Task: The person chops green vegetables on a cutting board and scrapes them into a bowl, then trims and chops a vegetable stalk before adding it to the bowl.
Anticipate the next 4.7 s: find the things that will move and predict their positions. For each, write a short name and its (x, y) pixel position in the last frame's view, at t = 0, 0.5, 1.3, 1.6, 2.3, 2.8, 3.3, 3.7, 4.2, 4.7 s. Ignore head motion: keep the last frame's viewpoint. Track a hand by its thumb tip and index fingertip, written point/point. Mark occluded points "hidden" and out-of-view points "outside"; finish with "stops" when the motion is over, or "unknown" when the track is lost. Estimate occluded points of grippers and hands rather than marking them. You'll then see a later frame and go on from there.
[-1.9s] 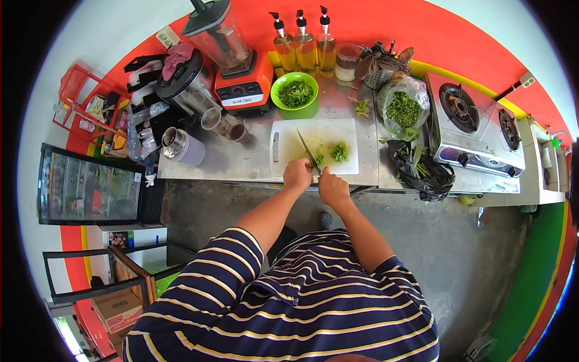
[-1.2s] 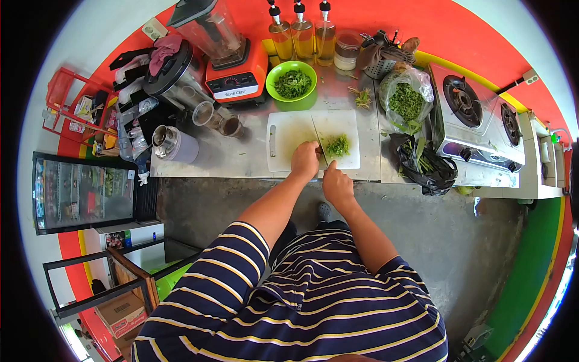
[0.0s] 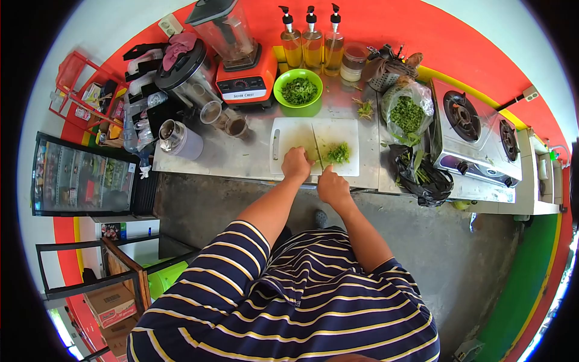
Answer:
kitchen knife: (318, 150) (316, 150) (315, 150) (314, 152) (312, 153) (311, 152) (309, 153) (309, 151) (329, 151) (342, 154)
left hand: (312, 160)/(304, 156) (312, 160)/(302, 160) (309, 159)/(305, 161) (307, 162)/(302, 160) (309, 162)/(298, 160) (309, 163)/(297, 160) (308, 162)/(298, 160) (292, 161)/(288, 161) (276, 156)/(267, 159) (274, 159)/(273, 156)
right hand: (319, 175)/(330, 171) (321, 179)/(329, 174) (322, 177)/(328, 171) (316, 180)/(324, 177) (318, 179)/(324, 175) (319, 175)/(325, 170) (317, 181)/(322, 175) (314, 176)/(323, 173) (331, 176)/(339, 174) (351, 177)/(357, 175)

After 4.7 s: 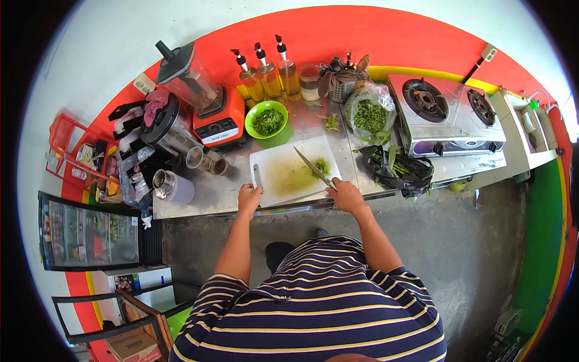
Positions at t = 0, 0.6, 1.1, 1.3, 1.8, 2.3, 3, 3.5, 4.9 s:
kitchen knife: (316, 169) (324, 150) (285, 130) (281, 128) (269, 141) (270, 134) (272, 136) (286, 116) (270, 112)
white cutting board: (295, 170) (285, 168) (260, 158) (255, 163) (249, 160) (247, 157) (256, 155) (256, 155) (270, 151)
chopped green vegetables: (321, 167) (312, 152) (277, 130) (266, 131) (250, 130) (258, 129) (262, 122) hidden hidden
left hand: (258, 188)/(257, 186) (257, 200)/(264, 181) (256, 196)/(251, 174) (262, 192)/(251, 173) (264, 176)/(250, 165) (262, 171)/(247, 161) (270, 167)/(255, 159) (274, 167)/(258, 160) (269, 177)/(260, 161)
right hand: (328, 188)/(335, 185) (335, 172)/(341, 169) (306, 138)/(309, 133) (301, 132)/(302, 129) (293, 134)/(289, 129) (290, 127)/(285, 122) (295, 127)/(289, 122) (289, 115)/(285, 112) (286, 111)/(287, 112)

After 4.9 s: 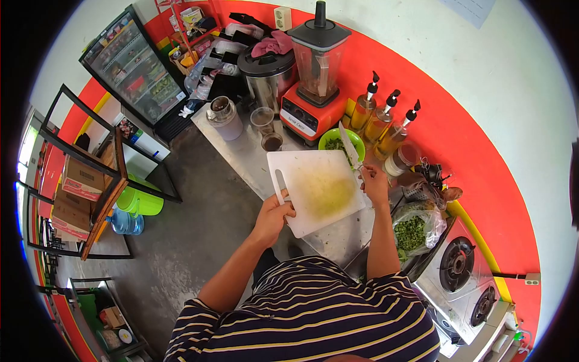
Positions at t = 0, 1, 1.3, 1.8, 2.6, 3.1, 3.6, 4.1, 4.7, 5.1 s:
kitchen knife: (351, 151) (355, 179) (360, 166) (353, 150) (371, 189) (368, 174) (367, 179) (369, 229) (346, 215) (349, 219)
white cutting board: (316, 189) (322, 186) (318, 184) (320, 188) (315, 184) (309, 182) (310, 184) (332, 213) (319, 209) (320, 211)
left hand: (292, 210)/(300, 189) (295, 200)/(306, 182) (289, 201)/(299, 182) (292, 204)/(303, 186) (286, 198)/(297, 180) (280, 199)/(292, 178) (274, 196)/(288, 175) (295, 200)/(315, 193) (291, 188)/(299, 185) (297, 191)/(303, 184)
right hand: (363, 165)/(362, 165) (366, 189)/(367, 193) (372, 183)/(371, 183) (363, 173)/(363, 156) (383, 206)/(378, 188) (382, 188)/(376, 170) (381, 205)/(382, 189) (370, 245)/(378, 240) (333, 239)/(345, 238) (335, 242)/(348, 240)

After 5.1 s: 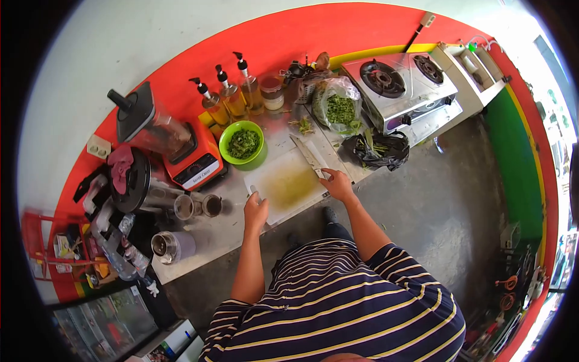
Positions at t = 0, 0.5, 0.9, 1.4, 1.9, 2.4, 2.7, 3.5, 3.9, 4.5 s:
kitchen knife: (308, 157) (333, 157) (333, 157) (333, 157) (333, 157) (333, 157) (333, 157) (309, 160) (310, 161) (266, 196)
leafy vegetable stalk: hidden (372, 142) (367, 137) (363, 138) (366, 142) (384, 116) (349, 98) (243, 197) (249, 200) (285, 204)
left hand: (265, 198)/(260, 191) (325, 161)/(327, 154) (384, 148)/(388, 145) (388, 151)/(388, 149) (390, 145)/(393, 142) (396, 113)/(396, 110) (357, 98)/(353, 92) (240, 196)/(239, 187) (246, 203)/(246, 191) (282, 206)/(284, 199)
right hand: (323, 177)/(325, 166) (377, 155)/(380, 147) (401, 157)/(403, 146) (407, 161)/(406, 150) (405, 156)/(407, 146) (410, 141)/(410, 131) (384, 131)/(382, 124) (314, 176)/(318, 164) (319, 188)/(312, 177) (295, 212)/(290, 187)

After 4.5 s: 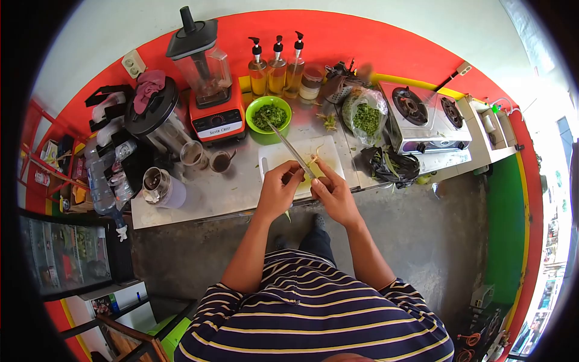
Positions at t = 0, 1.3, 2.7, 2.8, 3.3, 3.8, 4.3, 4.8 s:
kitchen knife: (294, 152) (333, 119) (316, 130) (314, 127) (318, 114) (309, 137) (312, 148) (306, 166)
leafy vegetable stalk: (303, 173) (291, 150) (286, 151) (287, 152) (315, 150) (314, 143) (320, 148) (320, 162)
left hand: (302, 170)/(305, 166) (290, 140)/(292, 136) (269, 154)/(267, 149) (269, 155)/(267, 149) (290, 161)/(299, 157) (311, 156)/(316, 159) (314, 160)/(316, 160) (314, 171)/(317, 172)
right hand: (314, 178)/(315, 156) (334, 125)/(330, 127) (321, 141)/(308, 134) (321, 139)/(308, 131) (331, 135)/(327, 129) (327, 161)/(339, 129) (331, 170)/(335, 138) (324, 185)/(319, 161)

